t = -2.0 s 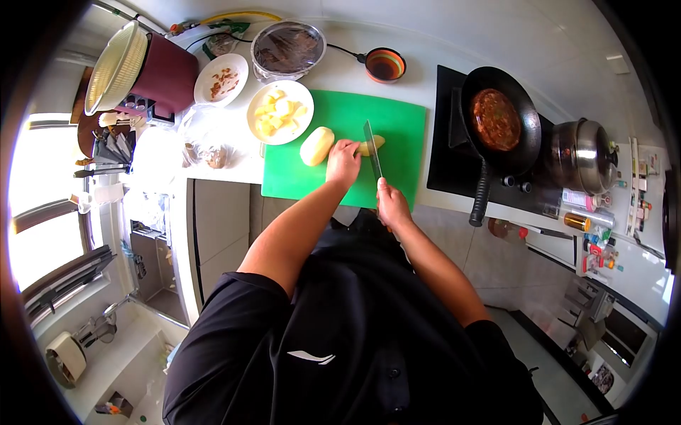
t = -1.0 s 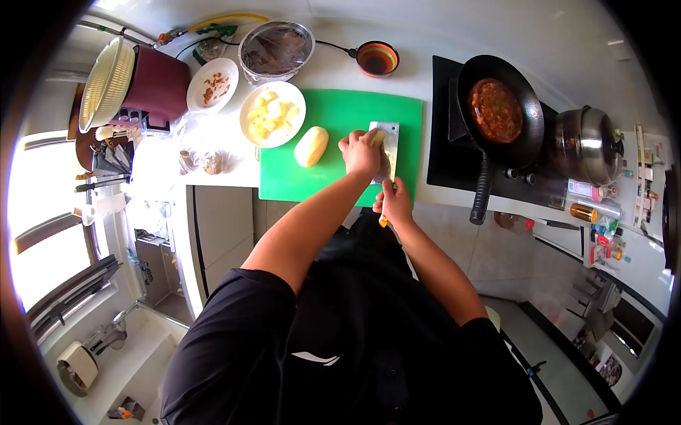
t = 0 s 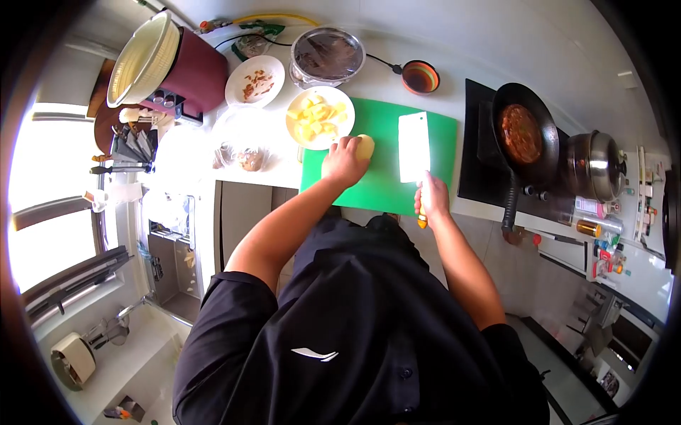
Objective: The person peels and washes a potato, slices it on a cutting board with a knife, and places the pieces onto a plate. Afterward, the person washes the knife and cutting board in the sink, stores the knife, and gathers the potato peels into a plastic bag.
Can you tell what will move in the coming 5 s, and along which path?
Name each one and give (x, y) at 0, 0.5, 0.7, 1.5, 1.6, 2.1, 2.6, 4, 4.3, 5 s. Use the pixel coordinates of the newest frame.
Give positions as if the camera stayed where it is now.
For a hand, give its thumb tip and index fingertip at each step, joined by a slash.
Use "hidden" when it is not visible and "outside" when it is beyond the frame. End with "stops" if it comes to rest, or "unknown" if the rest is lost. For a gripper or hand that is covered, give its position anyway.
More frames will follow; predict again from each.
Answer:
cleaver with yellow handle: (415, 152) (418, 155) (407, 162) (403, 154) (402, 154) (402, 159) (397, 156) (401, 163) (408, 160) (402, 181)
peeled potato: (361, 149) (393, 150) (389, 152) (392, 151) (394, 152) (390, 150) (389, 150) (384, 157) (384, 159) (384, 164)
left hand: (363, 158)/(357, 135) (400, 157)/(386, 137) (398, 159)/(393, 142) (395, 163)/(383, 140) (397, 163)/(382, 141) (391, 158)/(379, 150) (391, 159)/(380, 152) (390, 166)/(371, 152) (386, 162)/(370, 151) (387, 164)/(373, 159)
right hand: (422, 169)/(420, 186) (420, 180)/(414, 199) (414, 189)/(408, 211) (408, 172)/(407, 197) (406, 173)/(404, 198) (411, 184)/(406, 209) (404, 178)/(400, 205) (415, 179)/(407, 203) (417, 178)/(410, 202) (410, 194)/(410, 217)

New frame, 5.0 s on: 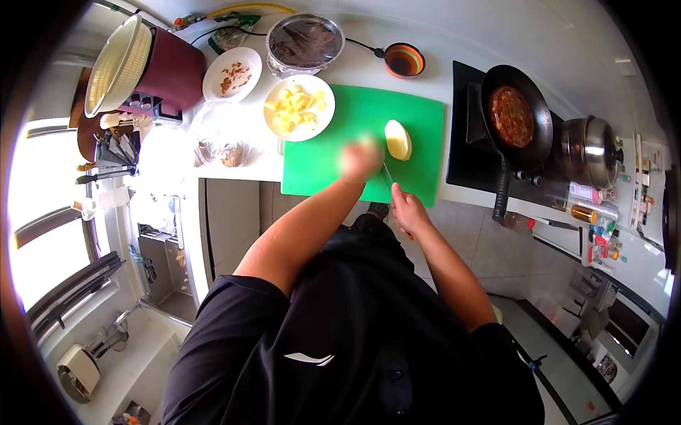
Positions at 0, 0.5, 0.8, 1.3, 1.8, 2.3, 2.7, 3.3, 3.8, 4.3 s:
cleaver with yellow handle: (386, 170) (377, 157) (380, 153) (396, 155) (377, 145) (373, 151) (367, 135) (366, 150) (358, 150) (352, 147)
left hand: (371, 152)/(357, 147) (370, 153)/(358, 148) (369, 150)/(364, 148) (376, 148)/(376, 143) (349, 148)/(347, 137) (355, 159)/(354, 141) (355, 160)/(353, 142) (349, 160)/(346, 144) stops
right hand: (394, 183)/(396, 207) (383, 169)/(388, 193) (391, 168)/(392, 194) (410, 178)/(404, 203) (385, 168)/(384, 190) (384, 175)/(384, 197) (377, 158)/(376, 180) (375, 173)/(375, 199) (373, 175)/(373, 202) (360, 170)/(365, 191)

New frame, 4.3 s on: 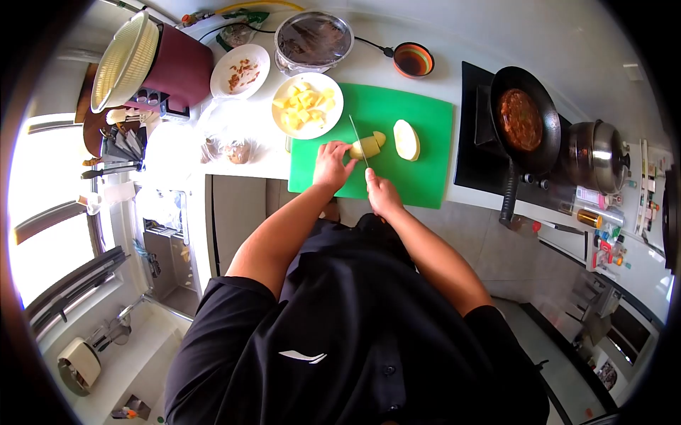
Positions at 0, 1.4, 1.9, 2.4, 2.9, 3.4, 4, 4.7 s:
cleaver with yellow handle: (361, 146) (391, 163) (372, 163) (331, 122) (451, 163) (416, 154) (437, 157) (422, 142)
peeled potato: (366, 147) (370, 139) (369, 136) (303, 97) hidden hidden hidden hidden
peeled potato half: (406, 140) (406, 140) (406, 140) (406, 140) (406, 134) (374, 136) (392, 133) (373, 142)
left hand: (354, 160)/(350, 145) (379, 143)/(374, 130) (376, 141)/(371, 128) (314, 104)/(304, 93) (418, 146)/(393, 120) (382, 147)/(365, 118) (406, 142)/(390, 114) (381, 138)/(362, 122)
right hand: (368, 170)/(372, 191) (384, 187)/(383, 207) (358, 186)/(362, 207) (327, 151)/(333, 167) (434, 188)/(431, 205) (408, 185)/(409, 193) (423, 184)/(421, 196) (413, 165)/(411, 183)

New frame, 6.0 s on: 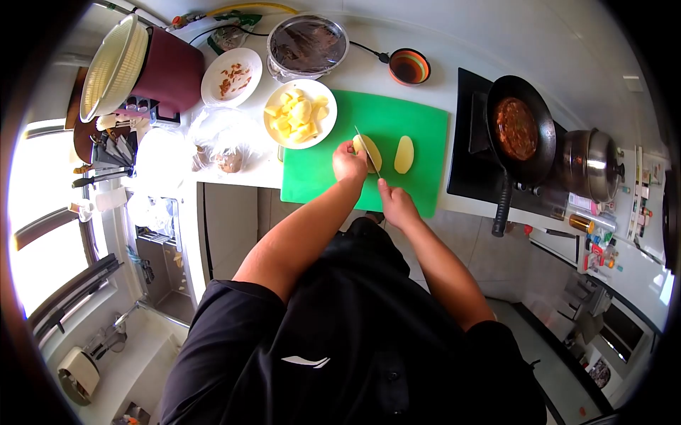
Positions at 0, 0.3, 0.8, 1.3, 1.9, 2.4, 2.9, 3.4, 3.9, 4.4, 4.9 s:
cleaver with yellow handle: (368, 155) (368, 149) (397, 154) (385, 151) (371, 154) (367, 157) (361, 143) (357, 159) (354, 153) (343, 152) (397, 169)
left hand: (362, 150)/(353, 144) (358, 150)/(353, 144) (372, 158)/(367, 133) (363, 167)/(363, 141) (359, 166)/(359, 144) (351, 166)/(350, 142) (351, 167)/(350, 144) (344, 165)/(342, 149) (343, 164)/(341, 151) (342, 166)/(340, 152) (375, 162)/(370, 133)
right hand: (380, 179)/(381, 194) (380, 174)/(381, 191) (407, 182)/(401, 206) (390, 175)/(388, 198) (378, 179)/(375, 195) (376, 186)/(371, 208) (367, 171)/(363, 188) (362, 187)/(358, 207) (360, 182)/(357, 204) (348, 178)/(350, 194) (394, 188)/(382, 204)

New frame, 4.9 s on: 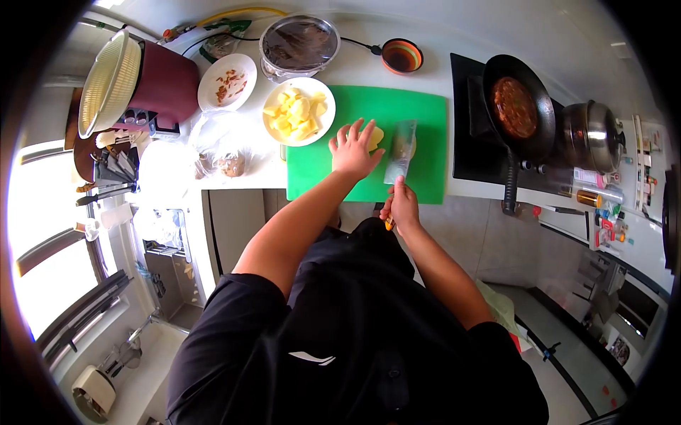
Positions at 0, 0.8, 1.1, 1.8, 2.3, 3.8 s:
cleaver with yellow handle: (401, 156) (346, 153) (330, 123) (433, 158) (425, 154) (423, 144)
peeled potato half: (371, 138) (346, 115) (292, 101) hidden hidden hidden
oval peeled potato slice: (410, 145) (410, 145) (410, 145) (407, 140) (389, 141) (395, 138)
left hand: (378, 152)/(371, 123) (355, 122)/(349, 101) (306, 105)/(298, 90) (407, 156)/(406, 135) (387, 147)/(373, 145) (395, 152)/(390, 135)
right hand: (399, 175)/(389, 193) (340, 177)/(344, 188) (327, 152)/(332, 166) (422, 186)/(424, 199) (424, 180)/(420, 191) (434, 167)/(431, 187)

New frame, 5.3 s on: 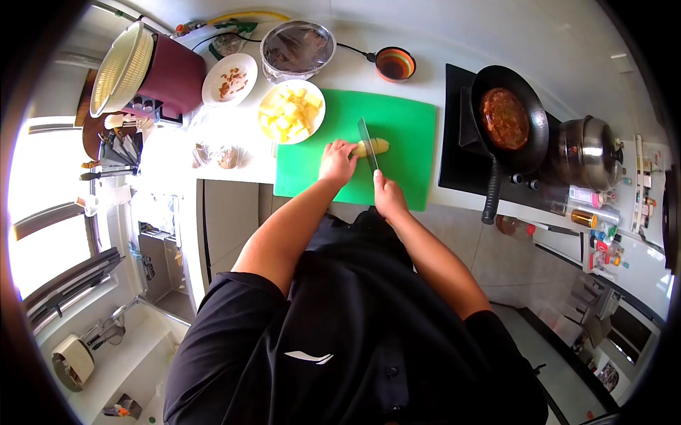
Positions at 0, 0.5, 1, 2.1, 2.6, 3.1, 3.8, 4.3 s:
cleaver with yellow handle: (368, 148) (363, 149) (408, 166) (305, 125) (336, 139) (172, 250) (150, 283) (150, 281)
left hand: (356, 157)/(356, 146) (353, 158)/(351, 147) (386, 156)/(383, 137) (281, 105)/(279, 99) (231, 154)/(233, 143) (157, 311)/(160, 308) (148, 276)/(152, 275) (149, 271)/(160, 268)
right hand: (375, 170)/(374, 188) (374, 174)/(375, 192) (415, 182)/(398, 203) (310, 144)/(312, 168) (344, 163)/(344, 186) (184, 262)/(200, 263) (152, 279)/(160, 289) (153, 280)/(158, 286)

